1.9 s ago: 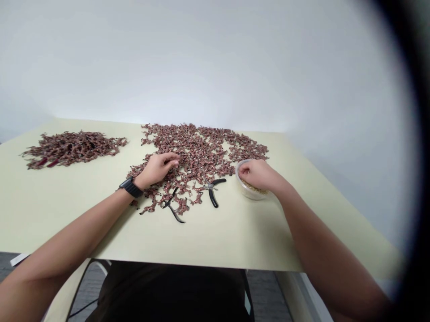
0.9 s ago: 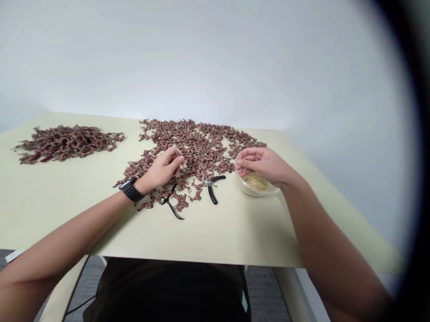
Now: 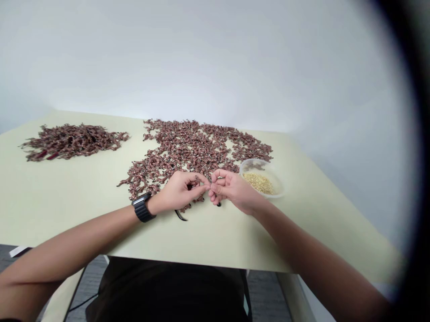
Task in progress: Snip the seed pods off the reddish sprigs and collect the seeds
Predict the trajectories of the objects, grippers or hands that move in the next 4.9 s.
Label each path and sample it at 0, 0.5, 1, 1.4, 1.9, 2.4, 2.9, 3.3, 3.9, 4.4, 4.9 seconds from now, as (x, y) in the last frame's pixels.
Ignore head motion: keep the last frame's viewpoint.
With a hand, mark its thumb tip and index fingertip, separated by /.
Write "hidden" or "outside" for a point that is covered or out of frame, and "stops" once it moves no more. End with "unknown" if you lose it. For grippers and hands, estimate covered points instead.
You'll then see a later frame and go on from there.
left hand: (209, 187)/(209, 188) (208, 185)/(208, 184) (206, 188)/(208, 188) (193, 164)/(204, 173) (203, 177)/(209, 176) (209, 185)/(203, 193) (210, 188)/(203, 194) (209, 189)/(202, 195) (207, 190)/(200, 194) (204, 189)/(198, 191) (210, 188)/(206, 199)
right hand: (210, 186)/(214, 186) (210, 185)/(213, 189) (210, 188)/(213, 189) (213, 185)/(213, 186) (209, 184)/(210, 187) (211, 178)/(212, 180) (211, 183)/(210, 185) (211, 182)/(211, 185) (211, 184)/(210, 186) (208, 182)/(209, 187) (209, 183)/(211, 173)

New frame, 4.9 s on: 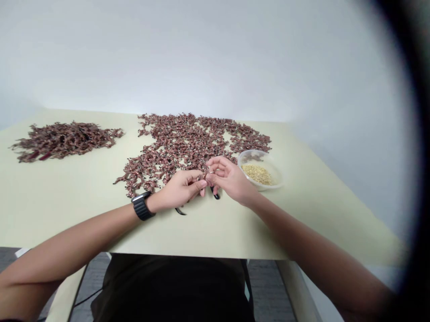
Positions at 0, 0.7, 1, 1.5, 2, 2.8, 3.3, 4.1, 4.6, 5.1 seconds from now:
left hand: (208, 182)/(204, 193) (205, 176)/(204, 172) (204, 171)/(201, 172) (205, 173)/(201, 173) (206, 175)/(203, 173) (205, 169)/(203, 172) (202, 167)/(201, 171) (209, 176)/(205, 172) (209, 180)/(204, 173) (207, 185)/(203, 176)
right hand: (206, 176)/(208, 167) (223, 159)/(221, 161) (249, 167)/(256, 173) (249, 165)/(247, 168) (248, 166)/(249, 169) (211, 177)/(213, 180) (212, 178)/(205, 176) (212, 172)/(209, 173) (214, 175)/(209, 177) (208, 173)/(211, 179)

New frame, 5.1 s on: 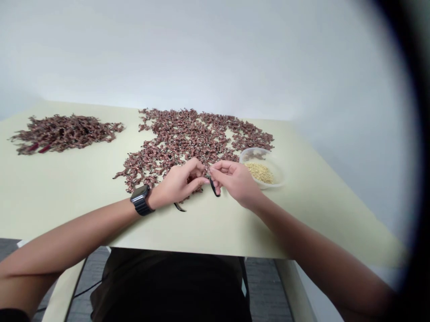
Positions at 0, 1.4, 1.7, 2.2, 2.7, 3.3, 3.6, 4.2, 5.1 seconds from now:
left hand: (208, 182)/(204, 173) (211, 177)/(204, 174) (211, 179)/(204, 175) (210, 177)/(204, 175) (211, 182)/(204, 174) (210, 178)/(206, 177) (210, 182)/(205, 174) (209, 173)/(206, 174) (209, 174)/(206, 175)

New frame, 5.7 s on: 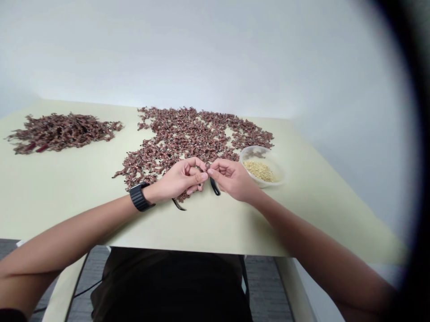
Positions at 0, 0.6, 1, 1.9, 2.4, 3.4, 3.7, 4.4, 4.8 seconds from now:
left hand: (210, 177)/(205, 173) (210, 178)/(204, 172) (204, 178)/(203, 172) (204, 173)/(205, 176) (206, 167)/(204, 172) (207, 170)/(205, 175) stops
right hand: (209, 173)/(212, 178) (206, 172)/(208, 171) (208, 168)/(204, 173) (206, 171)/(207, 178) (207, 168)/(207, 173) (210, 173)/(208, 171) (208, 173)/(206, 171) (209, 172)/(205, 170) (208, 172)/(207, 175)

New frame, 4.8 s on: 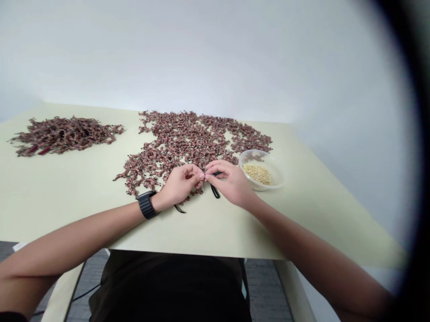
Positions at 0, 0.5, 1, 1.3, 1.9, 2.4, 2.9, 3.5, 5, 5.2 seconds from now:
left hand: (207, 174)/(203, 179) (208, 177)/(205, 182) (210, 178)/(205, 182) (210, 183)/(206, 184) (210, 183)/(207, 182) (209, 180)/(207, 179) (201, 169)/(199, 168) (202, 174)/(203, 172) (210, 175)/(208, 182) (210, 175)/(209, 182)
right hand: (208, 176)/(207, 178) (209, 176)/(207, 180) (208, 178)/(207, 183) (209, 181)/(209, 187) (210, 180)/(211, 185) (210, 176)/(209, 179) (206, 175)/(209, 178) (209, 170)/(214, 173) (215, 168)/(215, 171) (212, 172)/(213, 176)

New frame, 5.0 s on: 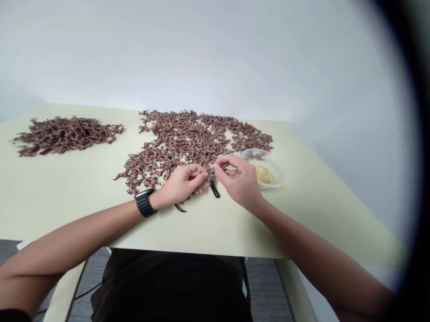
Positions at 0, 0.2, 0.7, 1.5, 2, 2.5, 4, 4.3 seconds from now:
left hand: (210, 174)/(209, 181) (211, 174)/(209, 181) (210, 175)/(207, 179) (207, 180)/(208, 177) (208, 178)/(207, 173) (207, 179)/(208, 172) (208, 182)/(206, 177) (209, 183)/(207, 178)
right hand: (215, 167)/(215, 170) (213, 171)/(213, 175) (211, 175)/(213, 177) (210, 177)/(212, 178) (209, 172)/(211, 176) (209, 172)/(210, 175) (210, 171)/(210, 173) (211, 175)/(209, 177)

